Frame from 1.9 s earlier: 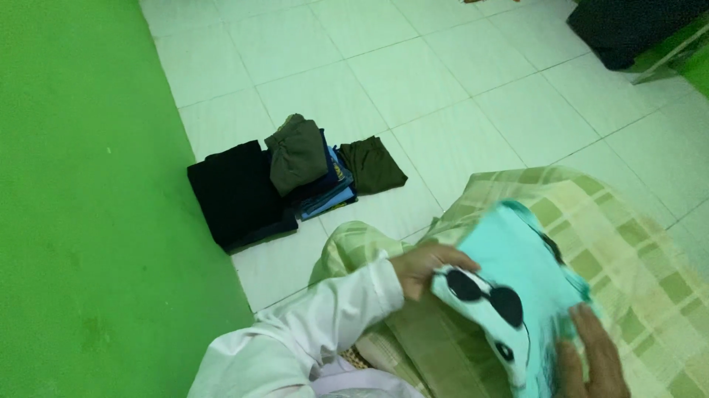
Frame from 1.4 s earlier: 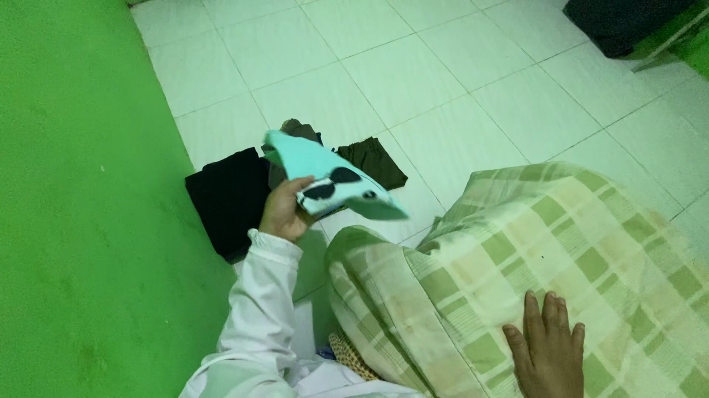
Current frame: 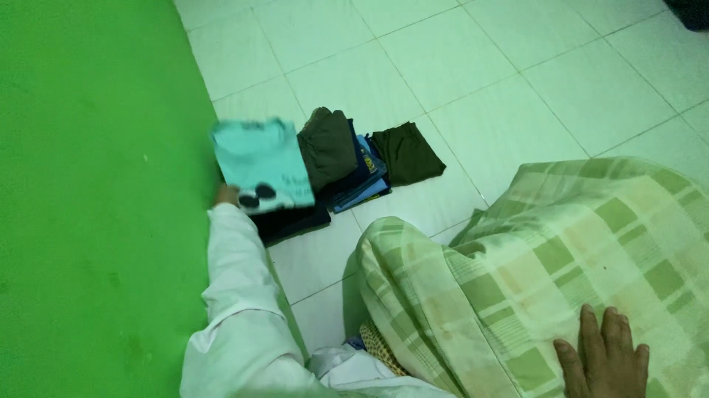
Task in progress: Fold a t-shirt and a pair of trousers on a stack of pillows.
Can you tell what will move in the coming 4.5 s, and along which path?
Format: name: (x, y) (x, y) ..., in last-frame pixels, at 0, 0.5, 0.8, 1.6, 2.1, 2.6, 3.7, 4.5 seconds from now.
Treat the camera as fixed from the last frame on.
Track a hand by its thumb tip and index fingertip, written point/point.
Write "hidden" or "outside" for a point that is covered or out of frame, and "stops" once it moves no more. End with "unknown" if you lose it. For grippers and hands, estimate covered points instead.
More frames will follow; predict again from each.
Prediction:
turquoise t-shirt with sunglasses print: (261, 164) (407, 150) stops
left hand: (241, 184)/(238, 182) (430, 202)/(434, 176) (632, 381)/(682, 351) (675, 320)/(701, 293) (687, 320)/outside (691, 328)/outside (694, 367)/outside outside
right hand: (564, 339)/(593, 312) (571, 348)/(603, 316) (651, 389)/(696, 363) outside outside outside outside outside

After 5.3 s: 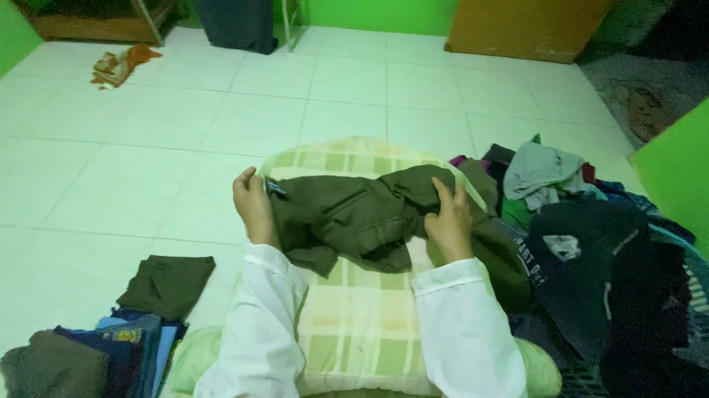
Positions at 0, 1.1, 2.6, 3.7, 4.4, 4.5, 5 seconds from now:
left hand: (258, 178)/(256, 167) (339, 184)/(340, 176) (339, 199)/(296, 161) (278, 187)/(279, 188) (312, 199)/(302, 187) (318, 199)/(311, 195) (293, 183)/(297, 182)
right hand: (433, 215)/(437, 180) (406, 194)/(410, 175) (392, 201)/(398, 197) (442, 200)/(446, 196) (372, 210)/(400, 206) (371, 210)/(399, 209) (395, 192)/(409, 199)

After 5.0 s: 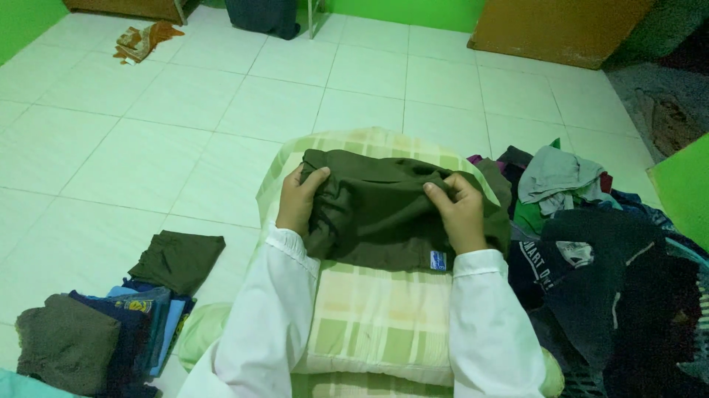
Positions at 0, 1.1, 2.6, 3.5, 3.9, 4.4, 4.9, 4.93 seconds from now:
olive green cargo trousers: (388, 210) (520, 78) (385, 204) (380, 206) (388, 205) (388, 210) (402, 206) (403, 200)
left hand: (324, 168)/(328, 167) (397, 81)/(423, 35) (346, 221)/(361, 196) (312, 228)/(317, 185) (305, 220)/(313, 182) (303, 238)/(312, 190) (298, 218)/(311, 169) (296, 217)/(308, 166)
right hand: (426, 187)/(439, 195) (561, 138)/(587, 90) (448, 213)/(454, 199) (503, 221)/(499, 223) (562, 187)/(567, 198) (564, 191)/(564, 196) (565, 183)/(573, 173) (584, 172)/(585, 157)

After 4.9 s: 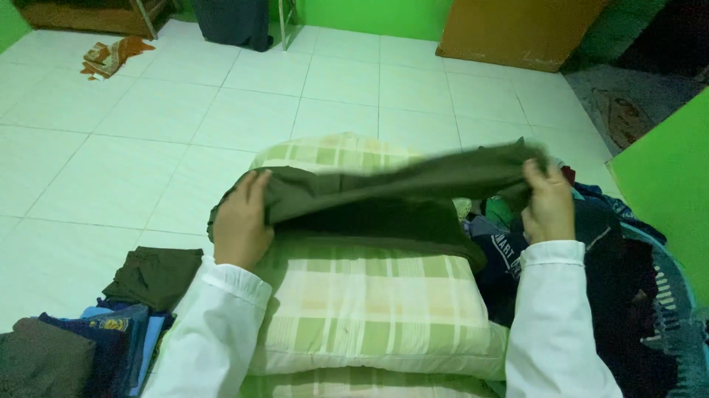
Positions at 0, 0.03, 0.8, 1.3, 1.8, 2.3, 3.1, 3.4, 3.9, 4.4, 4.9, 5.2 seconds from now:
olive green cargo trousers: (366, 205) (366, 199) (341, 224) (332, 217) (337, 233) (342, 236) (342, 237) (342, 232) (343, 231) (340, 232) (353, 232) (343, 243)
left hand: (265, 225)/(273, 176) (263, 224)/(270, 173) (218, 245)/(224, 267) (208, 194)/(220, 187) (176, 249)/(195, 233) (300, 214)/(302, 202) (273, 189)/(268, 187) (294, 184)/(295, 179) (328, 232)/(318, 194) (330, 272)/(320, 228) (277, 284)/(288, 250) (280, 304)/(290, 264)
right hand: (514, 171)/(522, 162) (528, 160)/(529, 146) (414, 270)/(419, 236) (450, 240)/(443, 210) (500, 245)/(484, 216) (417, 207)/(407, 194) (389, 205)/(393, 203) (387, 200)/(387, 189) (373, 226)/(380, 196) (460, 233)/(461, 240) (514, 205)/(513, 209) (487, 241)/(497, 241)

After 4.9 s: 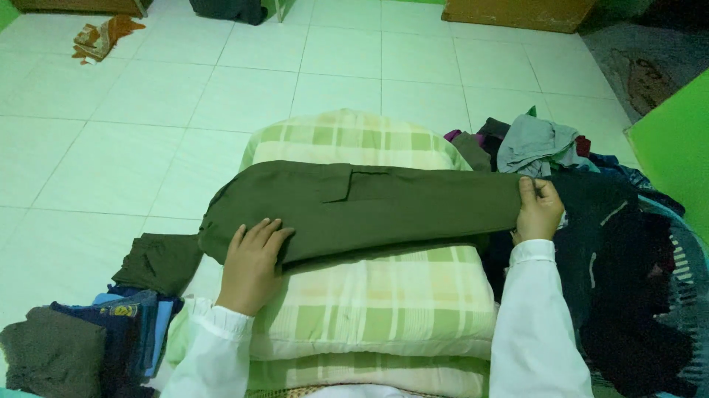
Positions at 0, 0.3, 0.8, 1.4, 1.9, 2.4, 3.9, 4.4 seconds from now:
olive green cargo trousers: (354, 210) (345, 221) (343, 213) (351, 203) (366, 223) (372, 222) (329, 219) (318, 222)
left hand: (279, 264)/(289, 230) (282, 283)/(291, 244) (270, 262)/(285, 226) (281, 259)/(304, 216) (351, 294)/(351, 244) (466, 240)/(458, 204) (363, 207)/(366, 200) (252, 236)/(225, 216)
right hand: (523, 180)/(522, 184) (493, 218)/(505, 217) (478, 252)/(469, 211) (517, 217)/(520, 182) (539, 220)/(531, 209) (566, 211)/(548, 193) (440, 245)/(427, 209) (347, 260)/(353, 211)

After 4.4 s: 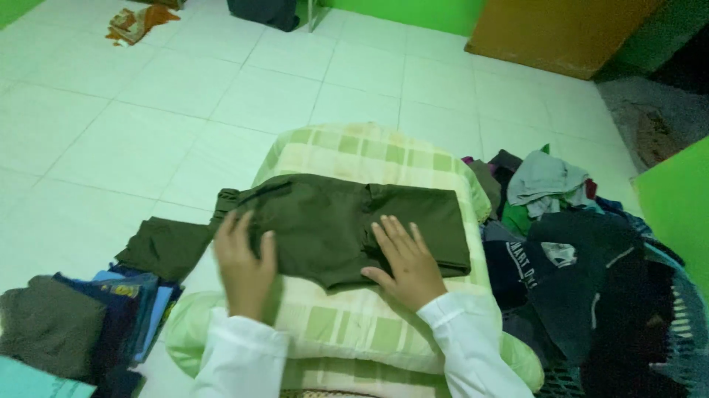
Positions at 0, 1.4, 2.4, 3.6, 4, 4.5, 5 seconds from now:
olive green cargo trousers: (343, 230) (395, 236) (147, 281) (229, 225) stops
dark garment with white patch print: (576, 269) (576, 269) (576, 269) (576, 269) (576, 269) (641, 287) outside
left hand: (274, 235)/(251, 212) (357, 216)/(367, 224) (136, 278)/(142, 272) (346, 269)/(349, 229) (381, 285)/(394, 244) (449, 298)/(462, 259) (443, 284)/(440, 237)
right hand: (364, 271)/(375, 224) (367, 281)/(368, 278) (266, 263)/(260, 228) (348, 267)/(355, 229) (473, 285)/(487, 258) (557, 346)/(572, 323) (517, 268)/(510, 226)

